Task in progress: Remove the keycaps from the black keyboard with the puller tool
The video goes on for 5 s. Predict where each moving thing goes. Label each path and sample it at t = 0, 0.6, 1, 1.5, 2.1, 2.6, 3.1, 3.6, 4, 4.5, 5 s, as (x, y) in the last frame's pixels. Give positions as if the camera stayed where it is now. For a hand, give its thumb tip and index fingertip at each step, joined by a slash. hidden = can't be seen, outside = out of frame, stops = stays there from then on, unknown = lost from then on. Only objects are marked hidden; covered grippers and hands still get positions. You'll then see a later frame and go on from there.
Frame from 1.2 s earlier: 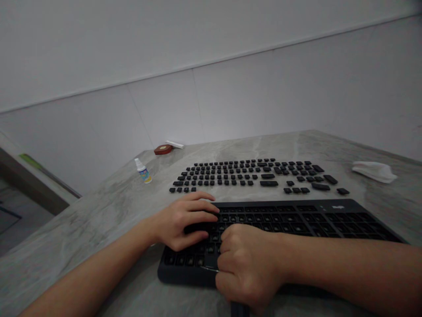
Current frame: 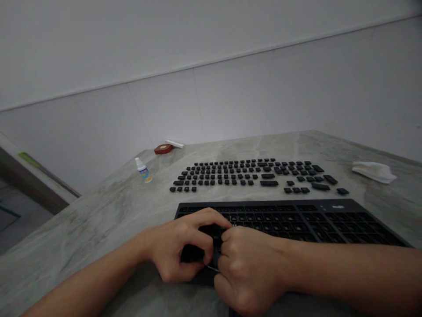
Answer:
black keycap puller with wire loop: (235, 312) (238, 310) (239, 309) (238, 305) (228, 299) (222, 283) (207, 243) (209, 244) (210, 235) (209, 245) (212, 228)
left hand: (199, 262)/(205, 268) (197, 270)/(196, 277) (198, 269)/(196, 272) (200, 267)/(195, 269) (201, 268)/(203, 266) (206, 260)/(210, 259) (205, 253)/(213, 247) (212, 259)/(216, 255) (213, 270)/(209, 261) (211, 270)/(208, 270) (210, 259)/(203, 263)
right hand: (225, 283)/(235, 286) (225, 296)/(236, 294) (235, 305)/(233, 290) (249, 311)/(237, 285) (228, 299)/(227, 284) (224, 279)/(226, 272) (211, 253)/(202, 245) (220, 253)/(214, 263) (215, 250)/(215, 263) (216, 251)/(219, 266) (220, 243)/(217, 257)

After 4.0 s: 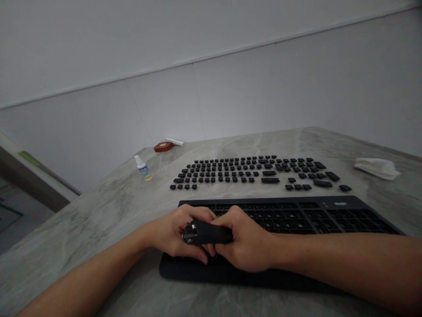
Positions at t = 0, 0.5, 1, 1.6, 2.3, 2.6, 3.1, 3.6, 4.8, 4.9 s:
black keycap puller with wire loop: (211, 232) (210, 242) (213, 225) (225, 260) (212, 272) (216, 223) (241, 173) (236, 175) (233, 178) (233, 178)
long black spacebar keycap: (214, 257) (214, 257) (214, 257) (214, 257) (214, 257) (214, 257) (214, 257) (252, 259) stops
left hand: (214, 268)/(210, 259) (212, 267)/(209, 267) (210, 256)/(204, 260) (218, 263)/(216, 265) (208, 261)/(205, 272) (205, 272)/(205, 252) (224, 257)/(242, 256) (239, 260)/(253, 260) (246, 261)/(242, 264) (246, 260)/(241, 264)
right hand: (216, 248)/(216, 260) (216, 249)/(220, 263) (221, 241)/(218, 254) (223, 252)/(223, 262) (211, 266)/(200, 260) (208, 236)/(210, 241) (224, 181)/(223, 186) (221, 187)/(220, 193) stops

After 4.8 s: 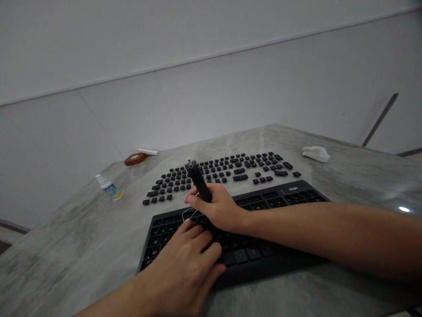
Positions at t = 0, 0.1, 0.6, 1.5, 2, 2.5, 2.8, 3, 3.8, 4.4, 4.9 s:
black keycap puller with wire loop: (200, 184) (200, 184) (208, 173) (207, 175) (206, 178) stops
long black spacebar keycap: (226, 259) (226, 259) (206, 231) (185, 200) (183, 203) (187, 201) (187, 201) (186, 201) (186, 199) (187, 203) (186, 204)
left hand: (219, 264)/(216, 268) (219, 263)/(215, 269) (181, 220)/(182, 235) (180, 200)/(186, 195) (179, 200)/(186, 199) (171, 204)/(187, 204) (172, 204)/(189, 201) (171, 205)/(188, 201) (173, 211)/(192, 204) (175, 211)/(190, 210) (174, 210)/(189, 208)
right hand: (188, 198)/(187, 203) (188, 198)/(187, 203) (193, 187)/(192, 192) (191, 189)/(193, 195) (191, 192)/(192, 197) (190, 193)/(190, 199) stops

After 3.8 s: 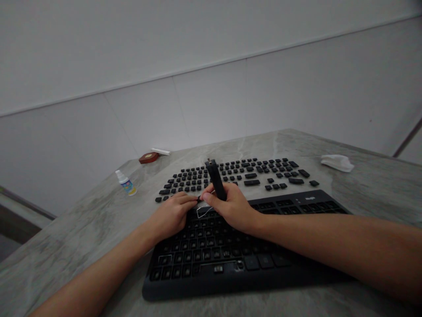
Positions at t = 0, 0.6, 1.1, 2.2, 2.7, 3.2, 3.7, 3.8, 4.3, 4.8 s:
black keycap puller with wire loop: (216, 182) (216, 182) (216, 183) (216, 183) (217, 183) (217, 183) (217, 183) (217, 182) (230, 171) (229, 171)
left hand: (184, 210)/(202, 205) (186, 210)/(200, 211) (185, 209)/(199, 208) (181, 208)/(199, 203) (165, 196)/(180, 187) (179, 193)/(185, 192) (188, 201)/(196, 201) stops
right hand: (204, 196)/(202, 201) (203, 196)/(203, 202) (204, 195)/(203, 202) (203, 196)/(203, 202) (203, 196)/(203, 202) (203, 196)/(204, 203) (204, 196)/(203, 201) (204, 196)/(203, 200) (210, 182)/(211, 188) (210, 182)/(210, 188)

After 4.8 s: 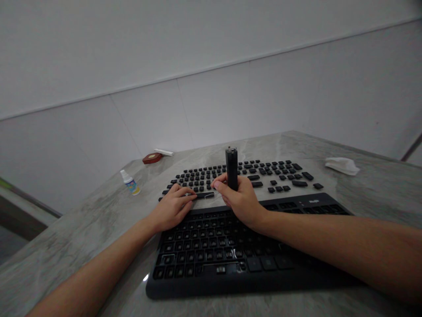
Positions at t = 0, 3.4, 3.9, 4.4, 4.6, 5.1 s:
black keycap puller with wire loop: (232, 173) (302, 313) (290, 307) (280, 290) (274, 286) (287, 295)
left hand: (193, 203)/(199, 200) (242, 260)/(244, 261) (243, 264)/(246, 270) (241, 251)/(245, 260) (241, 250)/(244, 259) (237, 238)/(241, 245)
right hand: (214, 183)/(213, 189) (262, 285)/(281, 281) (266, 275)/(274, 276) (270, 272)/(283, 276) (272, 273)/(285, 273) (265, 269)/(285, 276)

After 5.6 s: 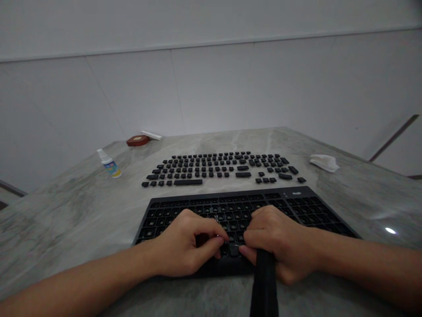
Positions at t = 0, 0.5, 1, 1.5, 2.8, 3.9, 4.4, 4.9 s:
black keycap puller with wire loop: (265, 276) (265, 276) (249, 265) (243, 235) (256, 231) (256, 214) (281, 250) (269, 240)
small black keycap: (234, 250) (234, 250) (234, 250) (234, 250) (239, 246) (230, 230) (211, 216) (221, 218)
left hand: (222, 239)/(230, 246) (219, 241)/(231, 245) (217, 250)/(232, 254) (218, 249)/(228, 254) (233, 252)/(244, 241) (225, 231)/(234, 231) (222, 214)/(217, 222) (224, 216)/(220, 217)
right hand: (245, 253)/(263, 260) (245, 252)/(262, 259) (246, 250)/(261, 263) (251, 246)/(266, 251) (251, 234)/(271, 244) (240, 227)/(270, 235) (242, 226)/(269, 241) (242, 222)/(268, 238)

